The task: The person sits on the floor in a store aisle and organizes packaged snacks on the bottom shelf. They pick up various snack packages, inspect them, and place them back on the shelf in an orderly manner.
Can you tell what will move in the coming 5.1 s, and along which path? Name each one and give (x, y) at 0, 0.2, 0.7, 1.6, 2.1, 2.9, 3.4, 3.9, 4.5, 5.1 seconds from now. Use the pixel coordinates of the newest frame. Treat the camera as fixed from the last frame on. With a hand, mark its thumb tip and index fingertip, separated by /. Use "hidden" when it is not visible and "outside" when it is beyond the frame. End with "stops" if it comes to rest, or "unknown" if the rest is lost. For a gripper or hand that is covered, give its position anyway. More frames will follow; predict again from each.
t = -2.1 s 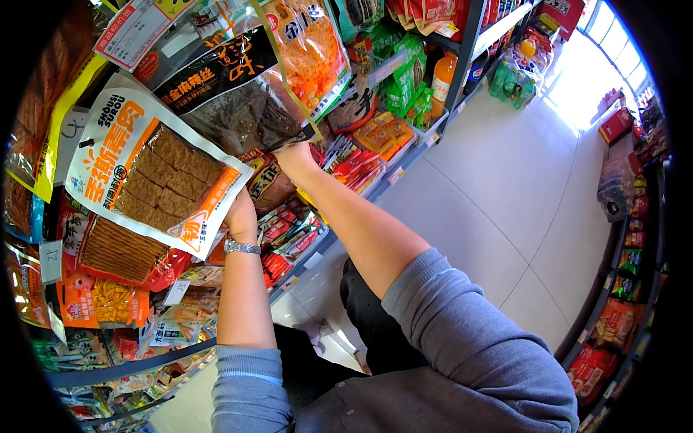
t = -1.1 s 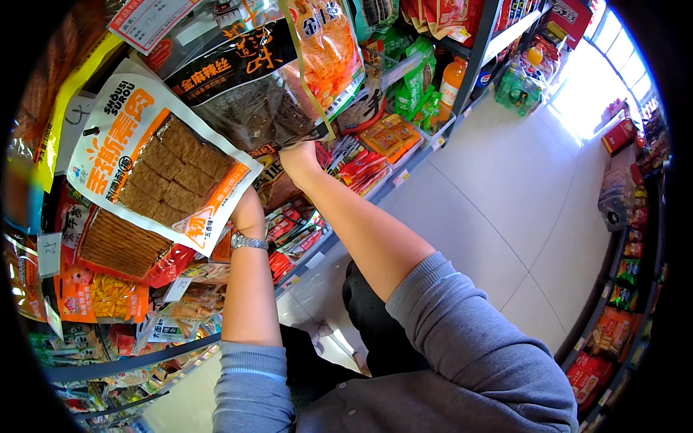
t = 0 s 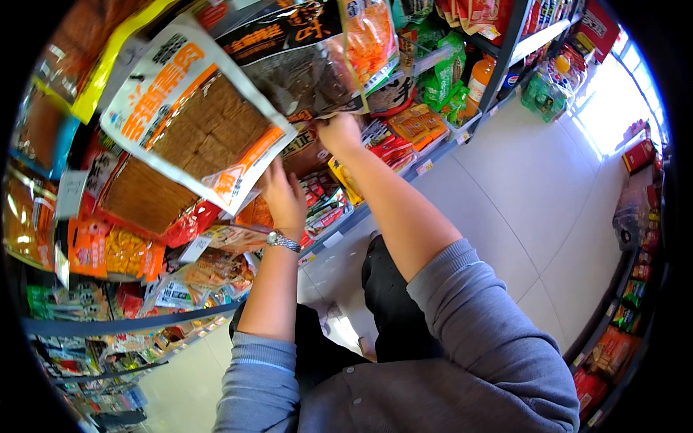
gray cloth: hidden hidden hidden (319, 316) (313, 307) (314, 307) (326, 315) (275, 344) (242, 334) (229, 317)
left hand: (292, 175)/(280, 155) (326, 227)/(323, 209) (328, 312)/(322, 296) (258, 325)/(250, 319) (264, 337)/(254, 329) (272, 341)/(258, 327) (269, 330)/(258, 322) (266, 342)/(253, 325) (226, 337)/(219, 335) (227, 338)/(223, 334)
right hand: (318, 124)/(329, 116) (332, 134)/(348, 134) (321, 175)/(336, 178) (302, 297)/(308, 292) (307, 310)/(314, 305) (301, 314)/(308, 310) (293, 308)/(301, 305) (252, 312)/(263, 320) (243, 310)/(236, 305) (231, 290)/(231, 288)

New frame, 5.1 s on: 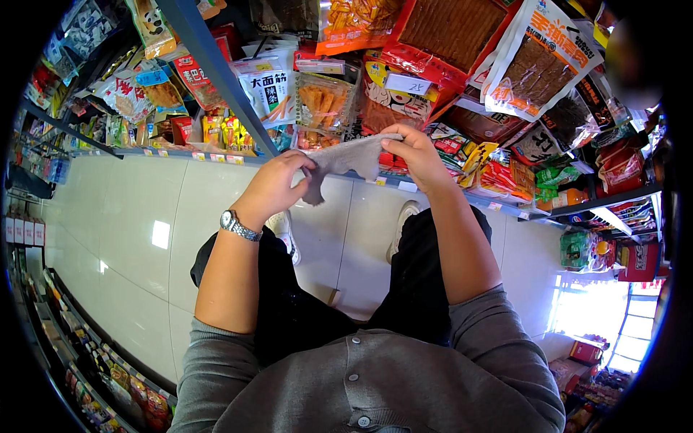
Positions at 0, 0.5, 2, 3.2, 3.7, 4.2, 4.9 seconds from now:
gray cloth: (344, 160) (335, 156) (334, 164) (331, 167) (351, 169) (358, 193) (353, 173)
left hand: (307, 177)/(310, 169) (296, 166)/(293, 153) (339, 166)/(339, 161) (308, 166)/(315, 154) (317, 166)/(314, 159) (359, 167)/(360, 168) (346, 148)/(346, 155)
right hand: (383, 143)/(379, 141) (371, 154)/(366, 149) (358, 163)/(359, 154) (354, 175)/(353, 162) (362, 160)/(367, 154) (356, 179)/(357, 150) (348, 183)/(361, 161)

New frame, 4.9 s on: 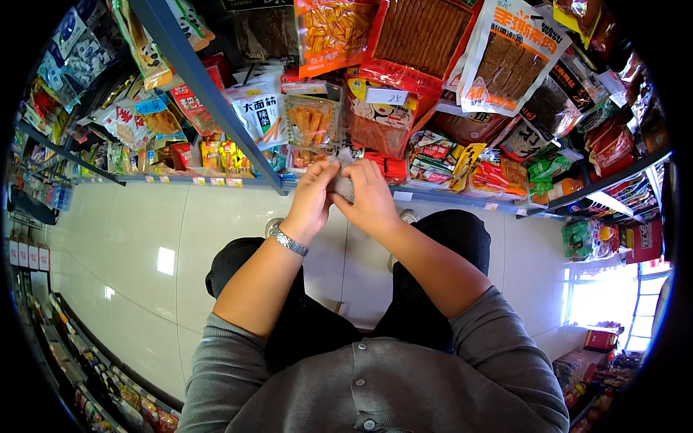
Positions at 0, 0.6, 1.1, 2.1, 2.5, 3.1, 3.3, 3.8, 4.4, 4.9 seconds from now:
gray cloth: (342, 185) (345, 190) (345, 188) (344, 172) (344, 195) (342, 189) (345, 192) (348, 190) (332, 185) (332, 174)
left hand: (334, 162)/(335, 169) (331, 167)/(336, 163) (328, 161)/(331, 161) (279, 153)/(281, 155) (333, 165)/(337, 165) (331, 164)/(335, 160) (339, 168)/(342, 162) (344, 168)/(342, 160) (311, 153)/(316, 150) (300, 160)/(302, 160)
right hand: (338, 195)/(348, 173) (347, 182)/(355, 174) (348, 176)/(357, 166) (399, 146)/(399, 146) (348, 167)/(353, 166) (348, 167)/(351, 167) (348, 166)/(347, 166) (356, 163)/(349, 164) (354, 185)/(343, 162) (361, 165)/(362, 157)

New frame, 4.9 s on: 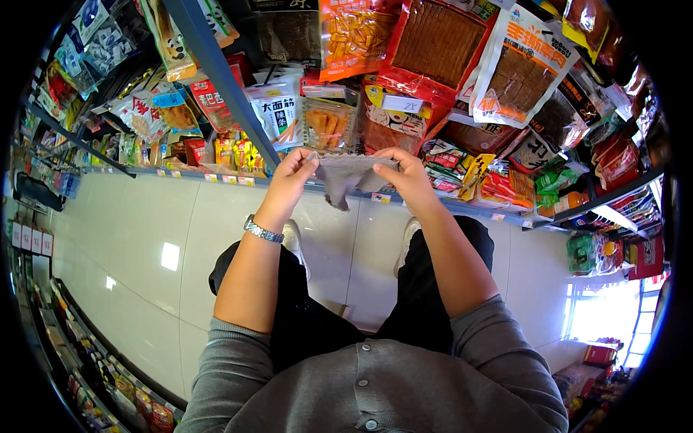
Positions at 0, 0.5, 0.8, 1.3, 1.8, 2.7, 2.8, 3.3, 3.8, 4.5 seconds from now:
gray cloth: (346, 175) (351, 195) (349, 204) (349, 174) (349, 168) (322, 181) (339, 185) (345, 186) (344, 180) (335, 185)
left hand: (317, 160)/(318, 160) (323, 160)/(333, 161) (366, 205)/(365, 185) (332, 152)/(344, 151) (323, 145)/(344, 140) (282, 156)/(287, 150) (321, 172)/(322, 161) (332, 170)/(331, 163) (370, 212)/(366, 183) (313, 182)/(313, 186)
right hand: (375, 169)/(376, 161) (372, 167)/(368, 161) (366, 170)/(363, 166) (394, 148)/(382, 149) (376, 161)/(348, 164) (373, 161)/(349, 166) (368, 164)/(347, 167) (367, 166)/(345, 169) (378, 156)/(350, 164) (360, 174)/(351, 170)

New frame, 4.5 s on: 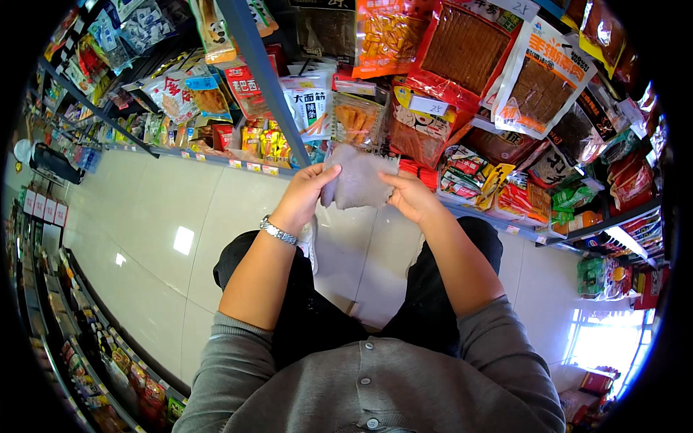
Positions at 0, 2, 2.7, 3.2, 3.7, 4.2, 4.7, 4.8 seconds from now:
gray cloth: (358, 178) (369, 230) (324, 216) (348, 207) (349, 209) (346, 210) stops
left hand: (338, 173)/(338, 177) (351, 234)/(348, 213) (318, 216)/(321, 206) (339, 210)/(343, 198) stops
right hand: (384, 169)/(375, 166) (384, 228)/(386, 222) (377, 205)/(377, 209) (422, 193)/(420, 196) (419, 189)/(415, 191) (380, 189)/(385, 181) (377, 194)/(384, 186) (372, 193)/(381, 182)

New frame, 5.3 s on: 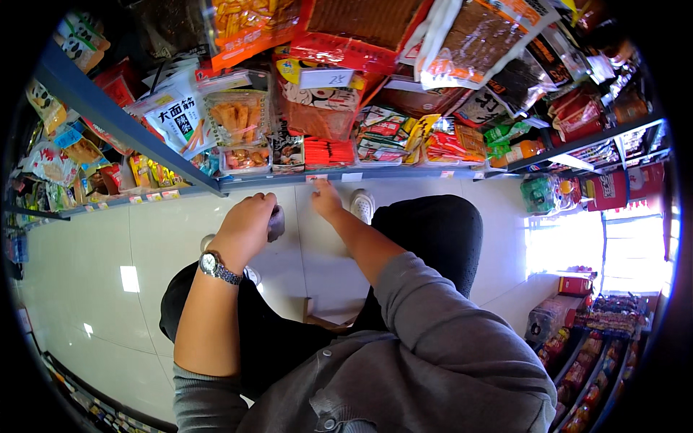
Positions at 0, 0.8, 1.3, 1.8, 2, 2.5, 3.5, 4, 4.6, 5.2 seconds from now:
gray cloth: (275, 223) (319, 222) (379, 220) (381, 219) (382, 218) (374, 217) (335, 213) (328, 205) stops
clear bin of green, red and white snack packets: (381, 136) (381, 136) (381, 136) (380, 136) (383, 144) (384, 178) (354, 241) stops
left hand: (263, 225)/(269, 210) (314, 224)/(319, 211) (369, 214)/(374, 208) (365, 217)/(374, 210) (366, 214)/(375, 209) (363, 216)/(368, 209) (326, 212)/(335, 194) (319, 206)/(325, 188) (322, 208)/(330, 187) (323, 203)/(333, 183)
right hand: (313, 192)/(315, 180) (376, 173)/(375, 174) (382, 160)/(379, 166) (375, 159)/(372, 160) (374, 171)/(372, 170) (375, 210)/(373, 207) (339, 281)/(339, 283) (358, 212)/(362, 201) (356, 223)/(355, 218) (376, 213)/(376, 207)

